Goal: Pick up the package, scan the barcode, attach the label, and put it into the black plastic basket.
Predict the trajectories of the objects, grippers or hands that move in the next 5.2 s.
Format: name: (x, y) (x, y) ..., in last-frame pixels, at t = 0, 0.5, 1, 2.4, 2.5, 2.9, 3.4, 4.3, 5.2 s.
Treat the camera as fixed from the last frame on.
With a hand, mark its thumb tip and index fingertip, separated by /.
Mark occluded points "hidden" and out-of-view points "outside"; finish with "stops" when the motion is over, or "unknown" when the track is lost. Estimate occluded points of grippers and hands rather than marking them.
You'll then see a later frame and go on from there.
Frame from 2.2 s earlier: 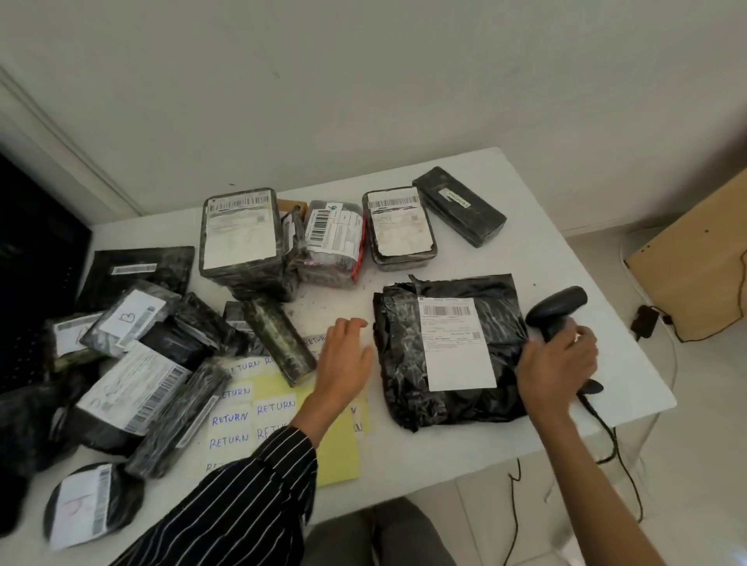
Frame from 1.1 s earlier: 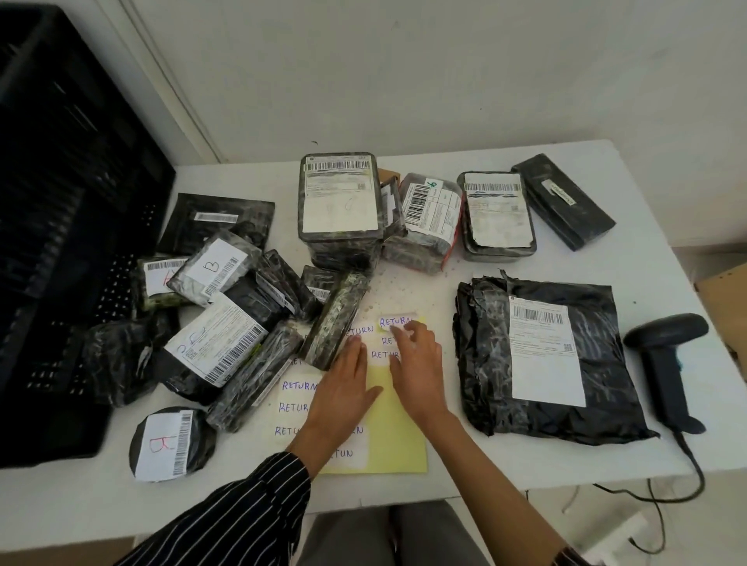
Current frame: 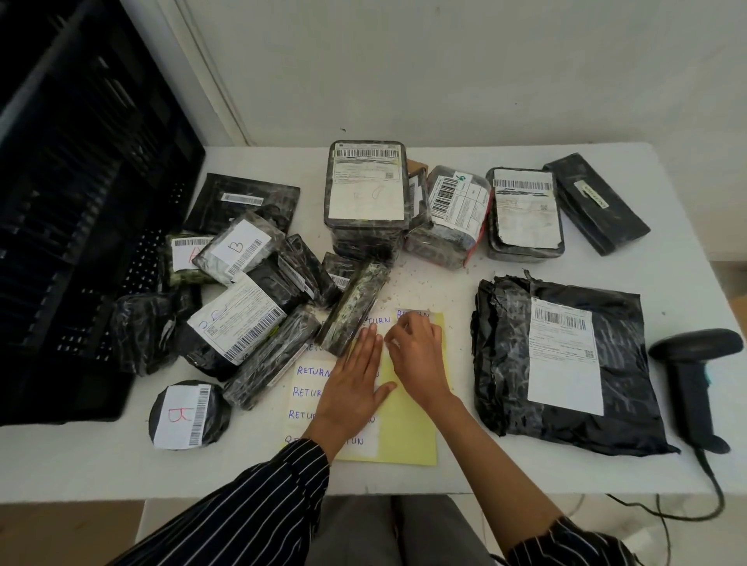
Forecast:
large flat black mailer package: (566, 364) (566, 364) (566, 364) (566, 364) (566, 364) (566, 364) (563, 362) (569, 383) (62, 73)
white RETURN sticker: (399, 344) (411, 347) (419, 346) (566, 365) (562, 365) (551, 374) (552, 377) (565, 388) (63, 94)
left hand: (393, 371)/(373, 336) (393, 370)/(372, 338) (394, 372)/(372, 336) (554, 354)/(554, 355) (547, 353)/(546, 353) (540, 360)/(530, 344) (534, 378)/(529, 352) (521, 348)/(498, 332) outside
right hand: (395, 344)/(395, 345) (400, 349)/(397, 347) (432, 340)/(432, 342) (579, 358)/(580, 366) (573, 360)/(575, 366) (553, 369)/(586, 363) (567, 387)/(581, 361) (637, 388)/(643, 391) (234, 50)/(235, 21)

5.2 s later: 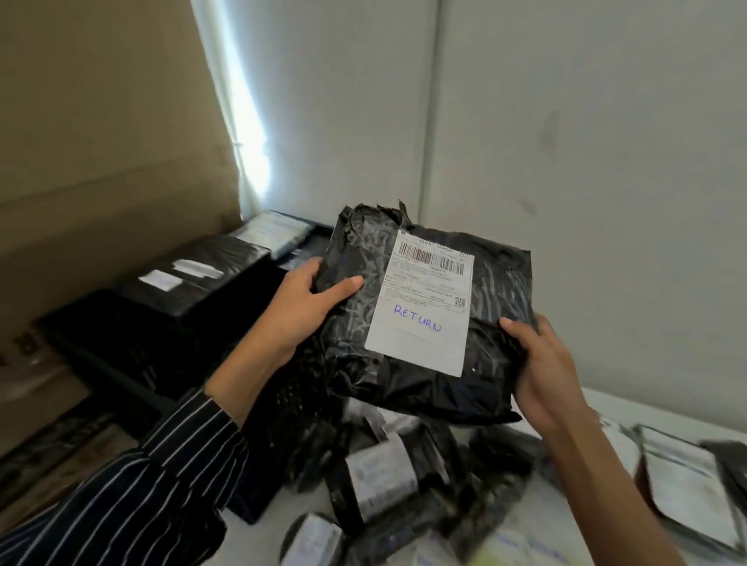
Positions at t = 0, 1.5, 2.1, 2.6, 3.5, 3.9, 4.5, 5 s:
large flat black mailer package: (425, 313) (247, 222) (247, 222) (247, 222) hidden hidden hidden hidden
black cylindrical package with white shipping label: (378, 478) (378, 478) (378, 478) (379, 472) (577, 549) outside outside outside
white RETURN sticker: (417, 319) (240, 224) (240, 224) (240, 224) hidden hidden hidden hidden
left hand: (360, 278)/(357, 267) (289, 233)/(288, 230) (396, 411)/(387, 405) (371, 484)/(366, 441) (535, 504)/(512, 474) outside outside outside
right hand: (498, 318)/(502, 306) (315, 239)/(317, 241) (444, 425)/(444, 429) (400, 451)/(419, 431) outside/(620, 558) outside outside outside

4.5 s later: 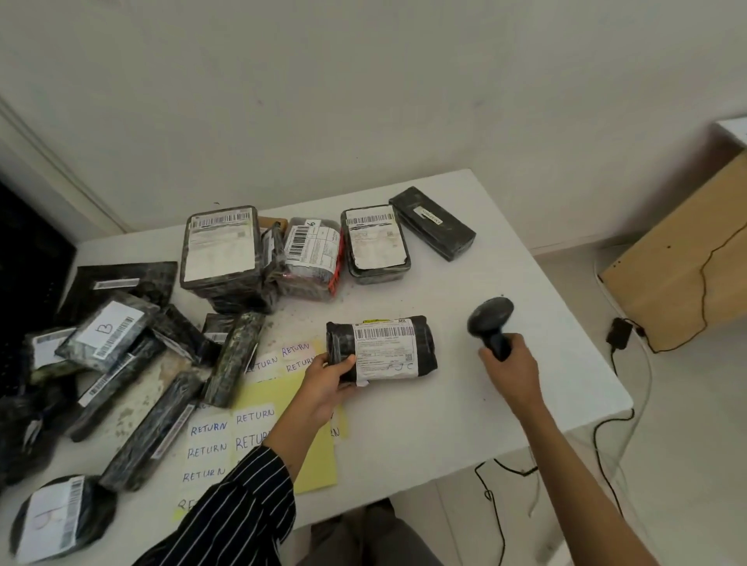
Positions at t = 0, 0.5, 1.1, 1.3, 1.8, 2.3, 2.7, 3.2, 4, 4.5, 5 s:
black handheld barcode scanner: (498, 342) (422, 379) (422, 383) (425, 384) (432, 384) (426, 383) (429, 386) (430, 381) (473, 360) (490, 356) (489, 359)
black cylindrical package with white shipping label: (382, 350) (382, 333) (383, 334) (385, 335) (388, 332) (391, 332) (395, 331) (392, 323) (393, 333) stops
left hand: (355, 360)/(347, 355) (359, 350)/(350, 343) (360, 351)/(350, 343) (363, 351)/(352, 343) (362, 345)/(350, 335) (362, 346)/(345, 328) (365, 348)/(347, 300) (361, 341)/(346, 295) (365, 346)/(336, 308) (266, 419)/(265, 403) (267, 441)/(254, 426)
right hand: (482, 348)/(494, 342) (399, 373)/(406, 387) (397, 375)/(403, 391) (401, 377)/(405, 392) (406, 374)/(410, 391) (399, 371)/(403, 383) (401, 376)/(405, 385) (401, 367)/(405, 383) (456, 369)/(474, 362) (440, 363)/(467, 339) (287, 410)/(278, 388)

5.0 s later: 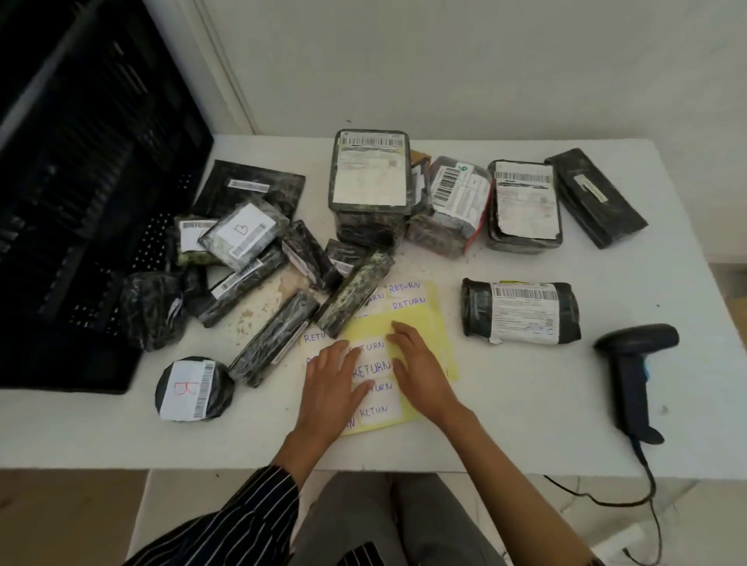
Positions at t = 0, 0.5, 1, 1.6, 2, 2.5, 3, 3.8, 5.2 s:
black cylindrical package with white shipping label: (521, 312) (521, 312) (521, 312) (521, 312) (521, 312) (521, 312) (521, 312) (524, 307) (388, 223)
white RETURN sticker: (376, 387) (376, 387) (367, 392) (368, 405) (437, 355) (509, 321) (523, 307) (523, 308) (390, 228)
left hand: (375, 383)/(358, 362) (381, 416)/(386, 349) (379, 417)/(382, 346) (375, 422)/(384, 344) (386, 398)/(391, 339) (492, 312)/(481, 319) (498, 310)/(502, 308) (514, 307)/(492, 289) (381, 281)/(329, 196)
right hand: (396, 358)/(389, 334) (395, 374)/(396, 360) (386, 395)/(384, 398) (392, 397)/(384, 402) (452, 362)/(459, 368) (520, 328)/(527, 331) (537, 306)/(546, 306) (536, 308)/(559, 292) (451, 177)/(459, 134)

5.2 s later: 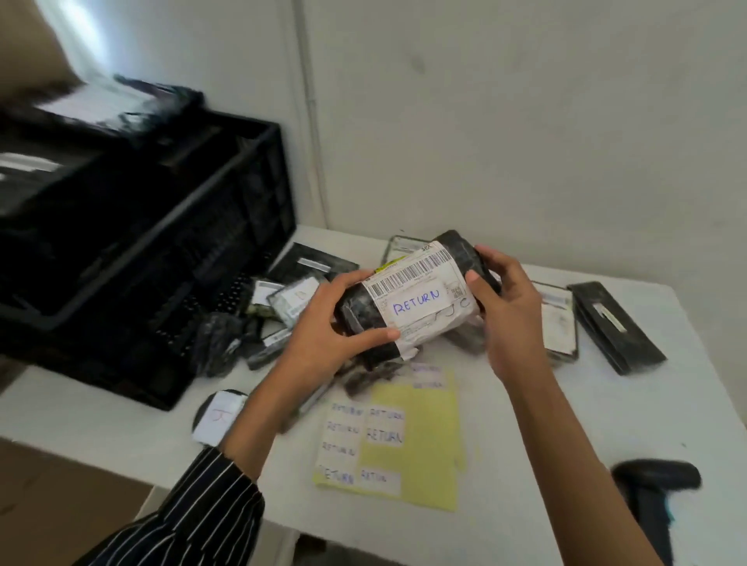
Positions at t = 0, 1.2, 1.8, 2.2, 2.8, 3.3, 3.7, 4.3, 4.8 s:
black cylindrical package with white shipping label: (416, 299) (105, 195) (181, 203) (218, 198) (230, 204) (192, 188) (157, 182) hidden hidden
round black package with red B label: (222, 419) (222, 419) (222, 419) (222, 419) (222, 419) (222, 419) (222, 419) (226, 420) (257, 368)
white RETURN sticker: (417, 302) hidden (195, 202) (232, 199) (239, 204) hidden hidden hidden hidden
left hand: (403, 337)/(377, 273) (121, 219)/(121, 179) (175, 235)/(190, 203) (207, 221)/(216, 199) (215, 222)/(226, 198) (200, 178)/(210, 174) (228, 278)/(236, 279) (241, 445)/(202, 398) (278, 402)/(241, 342)
right hand: (468, 276)/(475, 248) (179, 197)/(193, 180) (184, 199)/(192, 178) (177, 193)/(191, 173) (181, 195)/(192, 171) (206, 212)/(209, 196) (301, 329)/(292, 324) (237, 394)/(259, 392) (267, 375)/(277, 345)

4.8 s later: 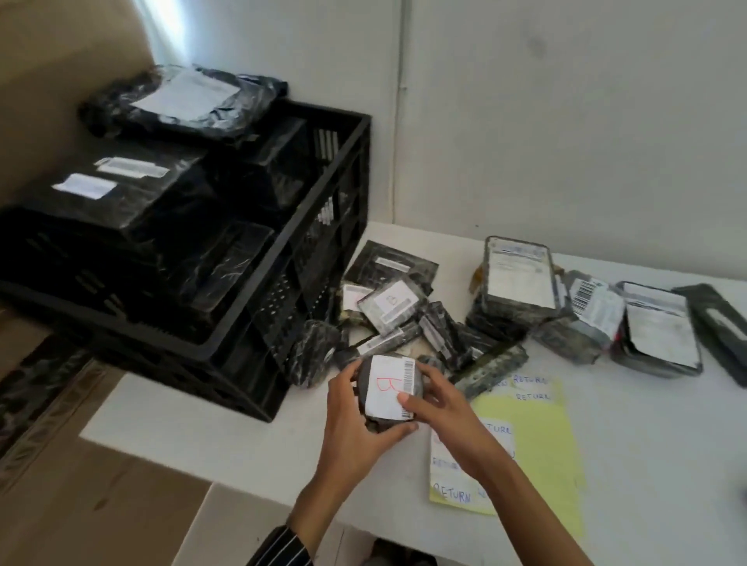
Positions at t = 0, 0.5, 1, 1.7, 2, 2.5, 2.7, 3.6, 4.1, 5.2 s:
black handheld barcode scanner: hidden outside outside outside outside outside outside (734, 514) stops
round black package with red B label: (390, 389) (574, 411) (644, 426) (630, 409) (626, 407) (626, 407) (623, 414) (623, 422) stops
white RETURN sticker: hidden (493, 496) (493, 496) (493, 496) (493, 496) (493, 496) (493, 496) (493, 496) (493, 496) (534, 499)
left hand: (416, 426)/(366, 360) (553, 411)/(543, 404) (629, 429)/(610, 424) (622, 421)/(595, 411) (621, 420)/(595, 411) (620, 427)/(595, 412) (615, 420)/(590, 417) (505, 484)/(500, 416) (499, 521)/(522, 438) (484, 524)/(537, 455)
right hand: (399, 396)/(403, 363) (593, 394)/(584, 379) outside (728, 477)/(731, 499) (700, 477)/(702, 494) (693, 482)/(697, 501) (698, 487)/(712, 499) (536, 457)/(535, 443) (515, 486)/(514, 480) (555, 499)/(550, 502)

